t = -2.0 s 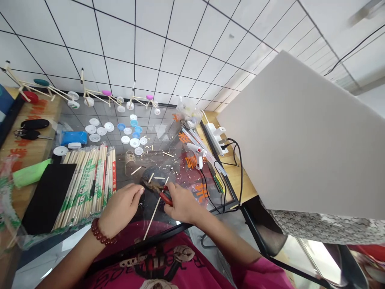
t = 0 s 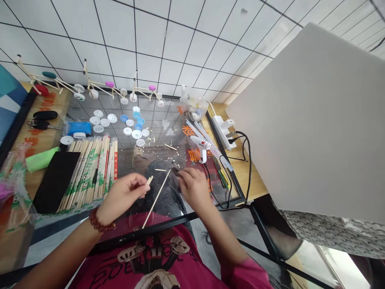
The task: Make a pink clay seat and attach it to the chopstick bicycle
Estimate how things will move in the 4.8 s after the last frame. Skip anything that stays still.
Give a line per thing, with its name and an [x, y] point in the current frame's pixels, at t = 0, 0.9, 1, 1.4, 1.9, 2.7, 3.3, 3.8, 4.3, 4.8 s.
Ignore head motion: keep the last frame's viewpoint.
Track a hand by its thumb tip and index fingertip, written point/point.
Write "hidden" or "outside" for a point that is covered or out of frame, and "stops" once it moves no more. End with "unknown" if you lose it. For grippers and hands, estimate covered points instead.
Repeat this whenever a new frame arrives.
short chopstick piece: [149, 181] [142, 164] [142, 165] [145, 167] [147, 171] [146, 169] [144, 168] [148, 172] [139, 163] [139, 165]
short chopstick piece: [150, 180] [144, 164] [144, 164] [147, 167] [149, 171] [148, 170] [147, 168] [152, 172] [145, 163] [146, 166]
short chopstick piece: [160, 170] [147, 164] [146, 165] [149, 167] [151, 172] [151, 170] [149, 168] [157, 163] hidden hidden
left hand: [150, 188]/[147, 187] [149, 165]/[149, 164] [149, 166]/[149, 164] [152, 169]/[151, 170] [155, 174]/[153, 174] [154, 171]/[154, 172] [155, 170]/[155, 171] [158, 175]/[157, 177] [148, 167]/[148, 167] [150, 167]/[152, 169]
right hand: [179, 177]/[177, 175] [148, 165]/[148, 165] [148, 168]/[146, 163] [145, 178]/[145, 158] [149, 172]/[144, 165] [147, 181]/[146, 156] [151, 168]/[147, 164] [158, 163]/[158, 163] [151, 175]/[145, 176] [148, 174]/[149, 157]

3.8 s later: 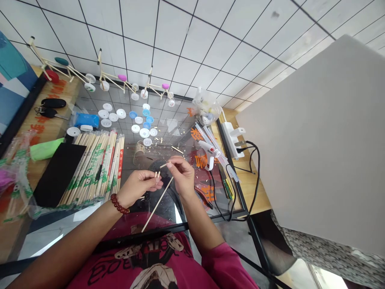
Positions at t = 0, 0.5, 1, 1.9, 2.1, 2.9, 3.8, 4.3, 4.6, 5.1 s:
red-handled pliers: [202, 193] [202, 193] [202, 193] [202, 193] [202, 193] [202, 193] [190, 187] [198, 195] [178, 194] [172, 181]
short chopstick piece: [156, 176] [148, 165] [149, 168] [156, 178] [156, 179] [151, 163] [151, 163] [151, 163] [151, 163] hidden
short chopstick piece: [159, 175] [153, 165] [154, 168] [159, 179] [159, 179] [163, 168] [155, 167] [156, 171] [160, 176] [157, 167]
short chopstick piece: [164, 165] hidden hidden hidden hidden [149, 175] stops
left hand: [165, 179]/[162, 180] [155, 169]/[155, 168] [158, 170]/[158, 171] [164, 178]/[163, 180] [165, 178]/[164, 181] [145, 166]/[151, 159] [156, 172]/[157, 168] [159, 173]/[158, 176] [163, 177]/[160, 183] [162, 168]/[157, 174]
right hand: [166, 166]/[166, 165] [157, 178]/[151, 178] [154, 176]/[157, 159] [156, 172]/[153, 173] [156, 172]/[152, 172] [169, 165]/[164, 163] [190, 198]/[195, 188] [197, 208]/[199, 210] [180, 221]/[176, 201] [174, 205]/[170, 188]

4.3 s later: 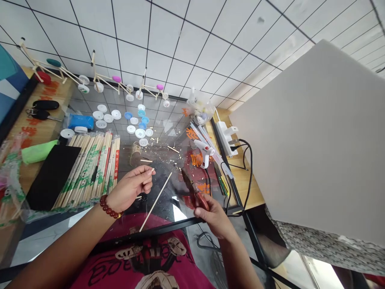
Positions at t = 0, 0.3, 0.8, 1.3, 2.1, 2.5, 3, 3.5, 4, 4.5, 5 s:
red-handled pliers: [194, 192] [174, 191] [167, 178] [170, 170] [167, 173] [165, 175] [167, 174] [166, 177] [165, 173] [183, 177] [184, 179]
short chopstick piece: [152, 170] [155, 175] [153, 166] [155, 157] [153, 159] [153, 162] [155, 162] [154, 164] [153, 163] [147, 159] [149, 162]
left hand: [154, 171]/[154, 175] [158, 176]/[156, 182] [158, 167]/[153, 173] [160, 158]/[152, 165] [156, 160]/[150, 166] [158, 162]/[151, 168] [159, 162]/[154, 167] [158, 165]/[154, 171] [158, 164]/[153, 168] [152, 158]/[150, 156] [155, 162]/[151, 159]
right hand: [193, 205]/[195, 206] [176, 217]/[172, 198] [170, 202]/[166, 186] [171, 190]/[166, 178] [174, 189]/[171, 184] [172, 189]/[172, 187] [167, 184]/[171, 185] [160, 181]/[167, 183] [162, 178]/[166, 180] [180, 182]/[190, 177] [180, 184]/[191, 177]

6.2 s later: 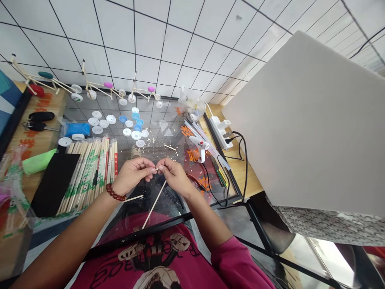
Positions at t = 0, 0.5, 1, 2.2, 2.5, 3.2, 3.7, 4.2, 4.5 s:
short chopstick piece: hidden hidden hidden [147, 164] [146, 162] [143, 158] [130, 151] [146, 161] [149, 165]
short chopstick piece: [156, 169] [147, 162] [148, 161] [148, 162] [148, 162] [145, 158] [133, 152] [148, 161] [150, 165]
short chopstick piece: [146, 173] [146, 173] [146, 173] [146, 173] [146, 173] [145, 174] [144, 174] [150, 163] [151, 166]
left hand: [158, 170]/[154, 168] [151, 160]/[148, 157] [153, 163]/[148, 156] [143, 165]/[143, 167] [145, 163]/[149, 164] [149, 159]/[150, 159] [137, 150]/[139, 152] [153, 162]/[153, 165] [156, 165]/[155, 169]
right hand: [159, 166]/[157, 170] [161, 171]/[166, 180] [153, 162]/[147, 158] [150, 164]/[149, 163] [148, 164]/[149, 159] [147, 168]/[150, 152] [145, 173]/[147, 173] [151, 162]/[151, 161] [152, 163]/[150, 164]

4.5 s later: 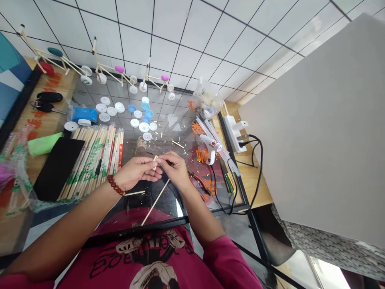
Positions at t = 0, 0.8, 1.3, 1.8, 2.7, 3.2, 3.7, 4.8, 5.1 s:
short chopstick piece: [154, 161] [155, 160] [157, 162] [156, 165] [138, 151] [139, 150] [134, 154] hidden hidden
short chopstick piece: [155, 161] [156, 160] [158, 162] [157, 166] [141, 151] [144, 153] hidden [149, 158] [150, 160]
short chopstick piece: [156, 162] [158, 160] [160, 162] [158, 166] [141, 151] [141, 151] hidden hidden hidden
medium-length chopstick piece: [135, 193] [135, 193] [135, 193] [135, 193] [135, 193] [149, 168] [162, 155] [152, 159] [153, 159]
left hand: [161, 162]/[160, 166] [161, 163]/[162, 164] [163, 164]/[163, 165] [163, 164]/[163, 166] [146, 150]/[147, 147] [146, 150]/[146, 149] [143, 157]/[146, 154] [151, 153]/[145, 145] [154, 155]/[147, 146]
right hand: [158, 159]/[156, 159] [152, 166]/[151, 152] [151, 168]/[151, 156] [148, 173]/[150, 159] [139, 204]/[139, 187] [155, 172]/[155, 169] [164, 162]/[163, 155] [153, 165]/[155, 162] [150, 167]/[151, 163]

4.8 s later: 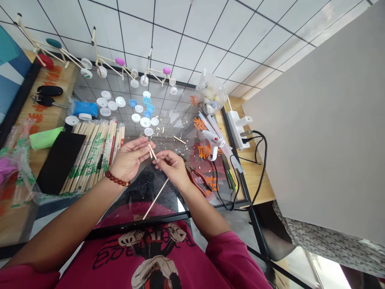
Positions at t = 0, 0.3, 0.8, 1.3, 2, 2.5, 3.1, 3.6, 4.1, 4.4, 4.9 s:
red-handled pliers: [195, 176] [195, 176] [195, 176] [195, 176] [195, 176] [195, 176] [195, 176] [195, 176] [195, 176] [189, 171] [198, 183]
short chopstick piece: [150, 153] [152, 154] [156, 155] [152, 157] [154, 161] [157, 170] [154, 156] [157, 155] [160, 166] [156, 159] [161, 160]
medium-length chopstick piece: [153, 154] [154, 154] [158, 157] [153, 153] [155, 153] [161, 162] [155, 149] [159, 153] [165, 161] [159, 155] [163, 157]
left hand: [152, 147]/[147, 140] [155, 149]/[149, 141] [161, 153]/[159, 152] [157, 149]/[155, 150] [161, 156]/[158, 156] [165, 166]/[160, 170] [161, 153]/[159, 154] [164, 157]/[162, 159] [168, 163]/[166, 166] [163, 157]/[161, 160] [166, 163]/[164, 164]
right hand: [154, 160]/[156, 157] [152, 162]/[153, 159] [155, 160]/[154, 164] [153, 164]/[154, 164] [158, 158]/[157, 158] [158, 159]/[162, 161] [153, 167]/[166, 142] [152, 168]/[161, 145] [160, 155]/[164, 160] [183, 177]/[191, 175] [160, 168]/[163, 164]

